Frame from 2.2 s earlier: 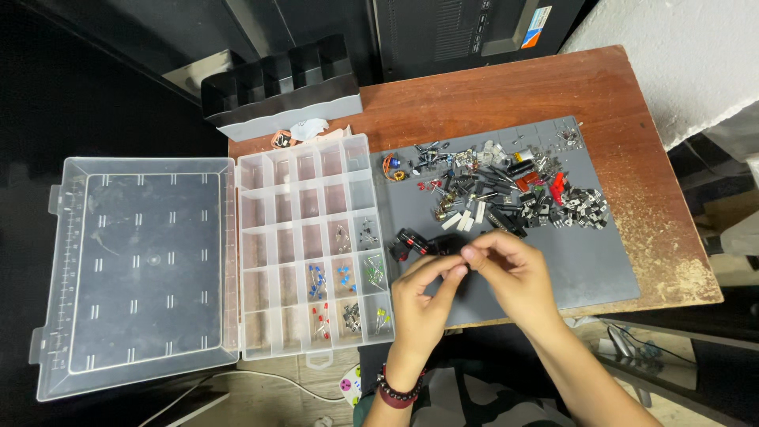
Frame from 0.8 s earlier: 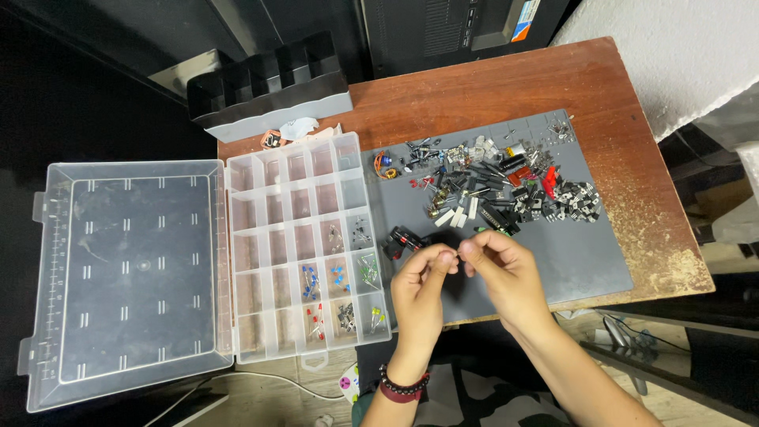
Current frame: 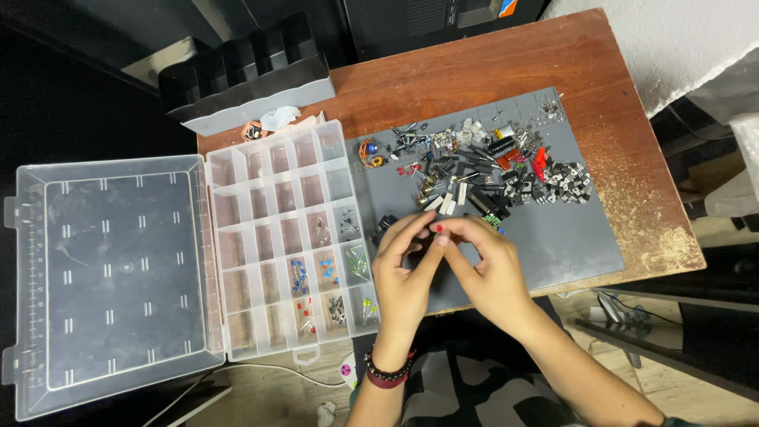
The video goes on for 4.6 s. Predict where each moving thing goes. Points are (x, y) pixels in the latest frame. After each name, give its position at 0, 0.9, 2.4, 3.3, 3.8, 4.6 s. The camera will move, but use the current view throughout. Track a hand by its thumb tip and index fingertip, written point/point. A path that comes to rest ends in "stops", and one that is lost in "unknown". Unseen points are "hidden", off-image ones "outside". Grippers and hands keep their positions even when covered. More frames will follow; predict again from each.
red LED: (439, 228) (429, 233) (415, 235) (430, 240) stops
left hand: (445, 237)/(432, 213) (433, 238)/(429, 229) (422, 240)/(422, 231) (428, 248)/(432, 242) (433, 257)/(433, 252) (429, 245)/(432, 242)
right hand: (440, 239)/(435, 230) (434, 249)/(430, 243) (429, 249)/(428, 255) (433, 242)/(433, 235) (432, 251)/(430, 242) (456, 230)/(439, 238)

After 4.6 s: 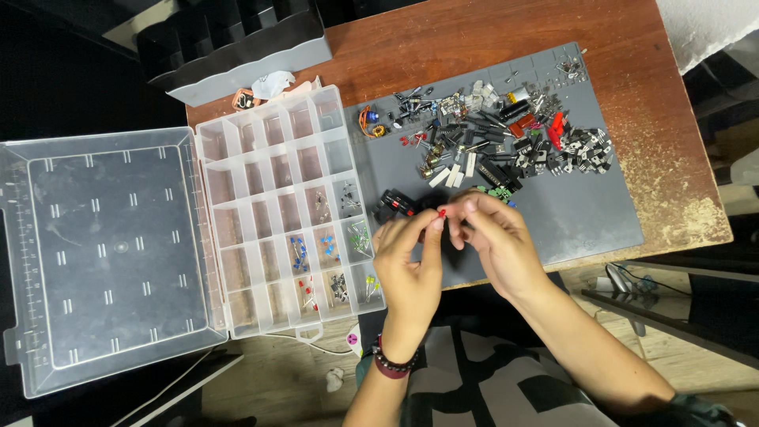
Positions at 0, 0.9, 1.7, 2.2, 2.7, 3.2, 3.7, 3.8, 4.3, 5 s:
red LED: (442, 213) (443, 219) (411, 237) (390, 250) (310, 288) (312, 283) hidden hidden hidden hidden
left hand: (437, 220)/(440, 217) (443, 226)/(445, 219) (422, 239)/(419, 234) (389, 263)/(390, 257) (312, 303)/(311, 300) (314, 300)/(313, 295) (424, 282)/(422, 277) (431, 279)/(432, 275) (433, 243)/(439, 229) (453, 247)/(452, 239)
right hand: (465, 203)/(447, 212) (445, 214)/(444, 215) (422, 234)/(426, 229) (430, 229)/(436, 240) (476, 190)/(485, 197) (449, 230)/(441, 226) (440, 225)/(427, 219) (440, 225)/(428, 220) (455, 234)/(459, 211) (457, 244)/(456, 238)

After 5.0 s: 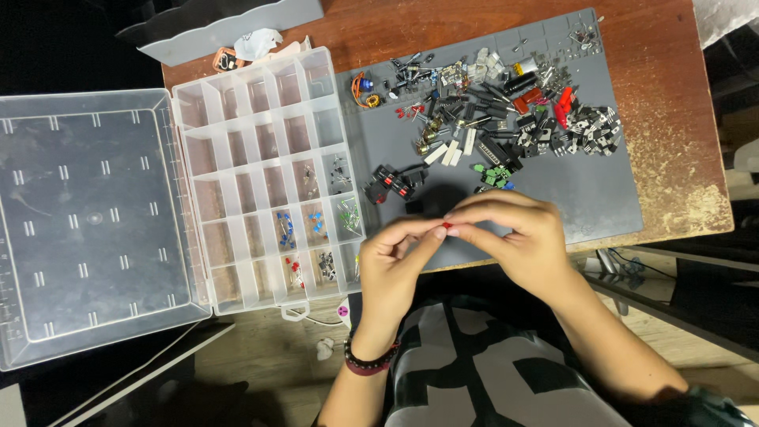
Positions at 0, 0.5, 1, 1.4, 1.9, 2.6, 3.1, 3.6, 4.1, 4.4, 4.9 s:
red LED: (447, 225) (449, 226) (444, 219) hidden hidden (437, 217) (442, 217) (441, 217) (413, 230) (397, 238) (291, 268)
left hand: (446, 230)/(446, 222) (439, 224)/(442, 219) (432, 218)/(439, 221) (435, 220)/(442, 209) (437, 217)/(441, 213) (427, 217)/(430, 216) (434, 220)/(434, 215) (430, 219)/(437, 215) (423, 236)/(423, 226) (394, 240)/(392, 235) (287, 277)/(283, 274)
right hand: (450, 227)/(449, 222) (453, 224)/(449, 223) (450, 218)/(446, 219) (454, 212)/(452, 216) (453, 210)/(448, 221) (442, 220)/(440, 215) (447, 215)/(440, 213) (449, 215)/(441, 217) (435, 218)/(427, 236) (426, 219)/(414, 217) (436, 193)/(432, 187)

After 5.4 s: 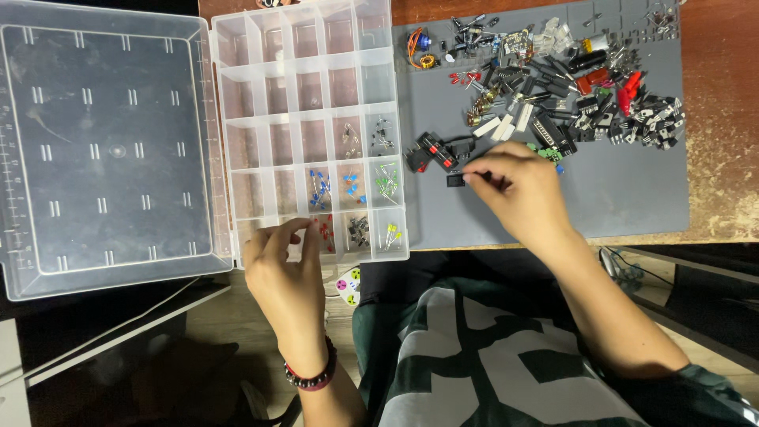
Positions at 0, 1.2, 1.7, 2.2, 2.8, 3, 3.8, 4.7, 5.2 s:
small black transistor: (463, 174) (532, 171) (521, 173) (511, 176) (497, 182) (497, 180) hidden hidden hidden
left hand: (314, 227)/(308, 223) (523, 169)/(529, 168) (512, 171)/(518, 168) (503, 179)/(507, 178) (489, 176)/(494, 184) (489, 180)/(492, 188) (388, 164)/(393, 162) (427, 96)/(432, 93) (443, 84)/(447, 77)
right hand: (471, 176)/(467, 170) (537, 169)/(531, 170) (521, 172)/(513, 175) (519, 176)/(509, 176) (504, 184)/(499, 183) (502, 181)/(493, 182) (503, 193)/(505, 209) (518, 201)/(520, 215) (527, 199)/(527, 213)

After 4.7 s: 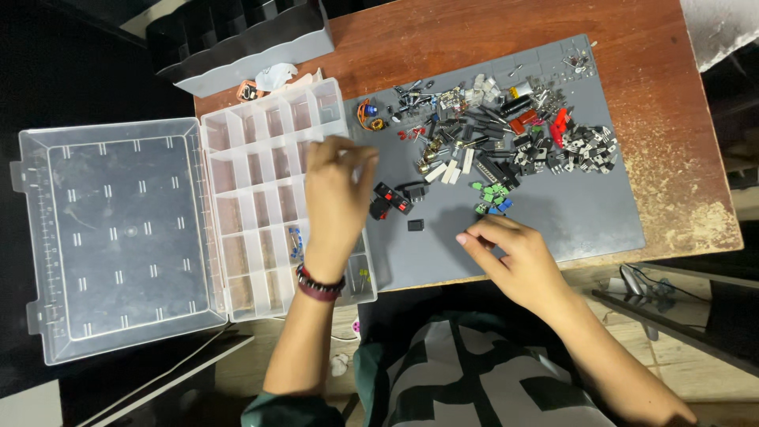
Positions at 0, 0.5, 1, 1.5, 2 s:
red LED: (402, 135) (406, 134) (405, 134) (411, 137) (427, 214)
left hand: (371, 158)/(375, 156) (401, 140)/(402, 133) (400, 141)/(397, 138) (402, 143)/(402, 138) (421, 209)/(424, 202)
right hand: (464, 239)/(469, 251) (472, 236)/(476, 248) (465, 238)/(471, 253) (464, 231)/(465, 241) (435, 223)/(429, 223)

